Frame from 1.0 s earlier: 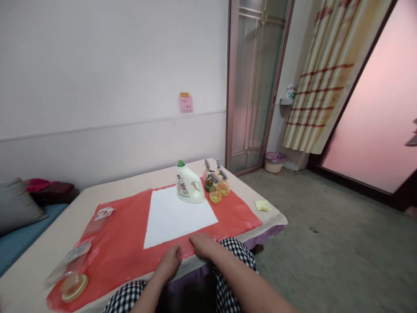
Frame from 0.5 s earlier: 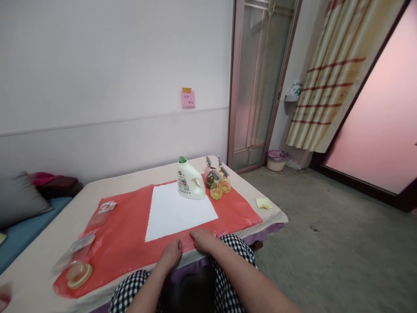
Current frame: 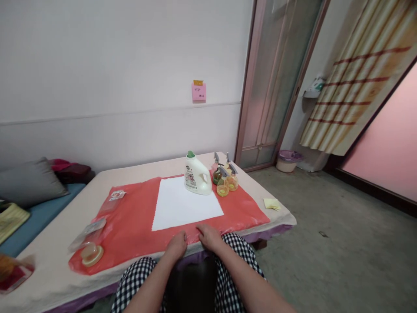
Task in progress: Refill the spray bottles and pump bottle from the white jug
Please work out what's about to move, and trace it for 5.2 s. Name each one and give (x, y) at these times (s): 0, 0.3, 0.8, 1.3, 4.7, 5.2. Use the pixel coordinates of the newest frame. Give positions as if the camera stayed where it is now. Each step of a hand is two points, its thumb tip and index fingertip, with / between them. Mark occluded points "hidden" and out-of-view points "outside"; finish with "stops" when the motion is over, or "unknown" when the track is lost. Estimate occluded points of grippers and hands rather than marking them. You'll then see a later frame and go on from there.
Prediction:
white jug with green spout: (197, 177) (197, 177) (197, 177) (197, 177) (181, 188) (177, 182)
ribbed yellow spray bottle: (223, 189) (223, 189) (223, 189) (223, 189) (165, 210) (181, 211)
grey and pale green spray head: (223, 173) (223, 173) (223, 173) (223, 173) (151, 192) (174, 190)
left hand: (189, 243)/(186, 238) (185, 239)/(186, 240) (190, 239)/(187, 237) (189, 236)/(191, 235) (167, 202)/(161, 199) (182, 203)/(175, 197)

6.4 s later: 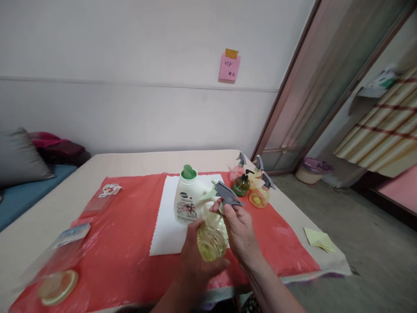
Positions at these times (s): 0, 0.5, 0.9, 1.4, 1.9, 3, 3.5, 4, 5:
ribbed yellow spray bottle: (212, 238) (231, 279) (226, 282) (200, 234) (207, 223) (216, 176) (216, 175) (215, 174) (207, 161)
grey and pale green spray head: (224, 195) (242, 197) (261, 186) (229, 207) stops
left hand: (223, 254)/(203, 221) (233, 300)/(242, 255) outside/(234, 261) (208, 253)/(201, 217) (215, 243)/(197, 205) (190, 219)/(186, 216) stops
right hand: (223, 204)/(214, 210) (256, 199)/(239, 206) (269, 183)/(257, 187) (231, 200)/(232, 198) (226, 226)/(218, 211) (222, 172)/(226, 162) (222, 169)/(225, 161) (219, 168)/(222, 159) (206, 158)/(213, 140)

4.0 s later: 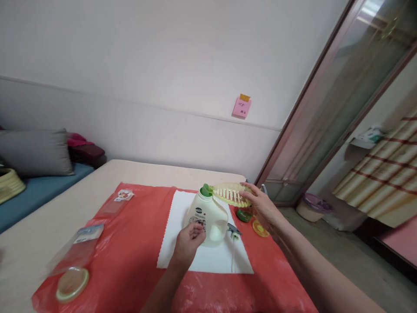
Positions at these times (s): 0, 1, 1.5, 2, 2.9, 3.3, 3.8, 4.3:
ribbed yellow spray bottle: (233, 195) (228, 183) (225, 181) (226, 183) (207, 250) (209, 253) (211, 252) (207, 250)
grey and pale green spray head: (234, 231) (234, 231) (234, 231) (234, 231) (234, 228) (249, 212) (265, 221) (221, 237)
left hand: (208, 233)/(203, 231) (206, 233)/(202, 230) (204, 232)/(201, 230) (203, 233)/(200, 231) (216, 255)/(210, 236) (217, 260)/(212, 242) (216, 262)/(210, 240) (214, 255)/(210, 233)
right hand: (238, 191)/(239, 183) (229, 181)/(233, 166) (225, 179)/(228, 163) (226, 183)/(230, 166) (233, 229)/(236, 229) (249, 215)/(248, 220) (249, 219)/(248, 219) (212, 241)/(213, 236)

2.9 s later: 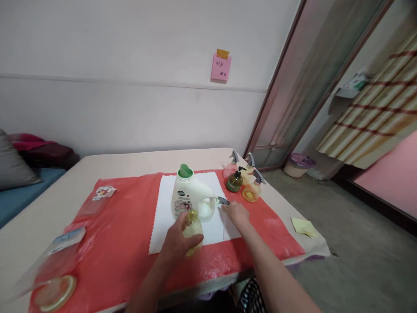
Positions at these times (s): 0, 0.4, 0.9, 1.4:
grey and pale green spray head: (223, 202) (235, 184) (247, 192) (204, 218)
right hand: (222, 203)/(225, 202) (234, 188)/(235, 192) (232, 193)/(232, 193) (193, 224)/(196, 218)

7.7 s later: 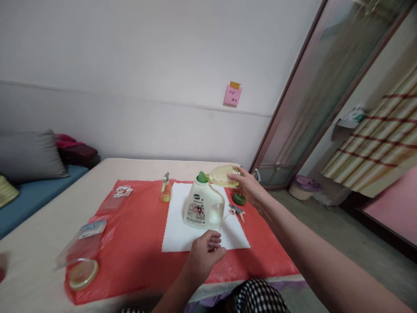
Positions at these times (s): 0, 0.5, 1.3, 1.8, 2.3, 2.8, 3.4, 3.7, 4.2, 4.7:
round yellow spray bottle: (225, 178) (220, 170) (216, 167) (211, 229) (213, 229) (220, 241) (224, 245) (221, 244) (221, 247) (194, 228)
grey and peach spray head: (237, 211) (237, 211) (237, 211) (237, 211) (233, 207) (272, 200) (251, 220) (243, 224) (240, 224) (214, 207)
left hand: (225, 250)/(222, 239) (225, 251)/(223, 240) (220, 248)/(219, 237) (217, 236)/(205, 219) (221, 239)/(207, 219) (222, 255)/(214, 231) (224, 263)/(216, 230) (221, 262)/(214, 229) (220, 263)/(213, 230) (199, 238)/(188, 213)

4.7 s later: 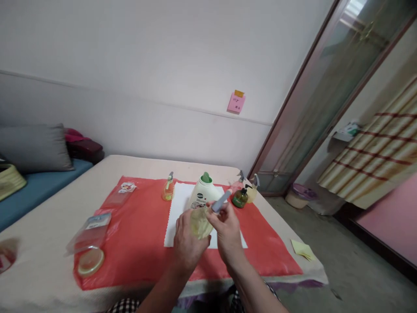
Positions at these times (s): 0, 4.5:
round yellow spray bottle: (201, 223) (148, 180)
grey and peach spray head: (220, 203) (130, 163)
left hand: (204, 233)/(194, 209) (154, 185)/(146, 172)

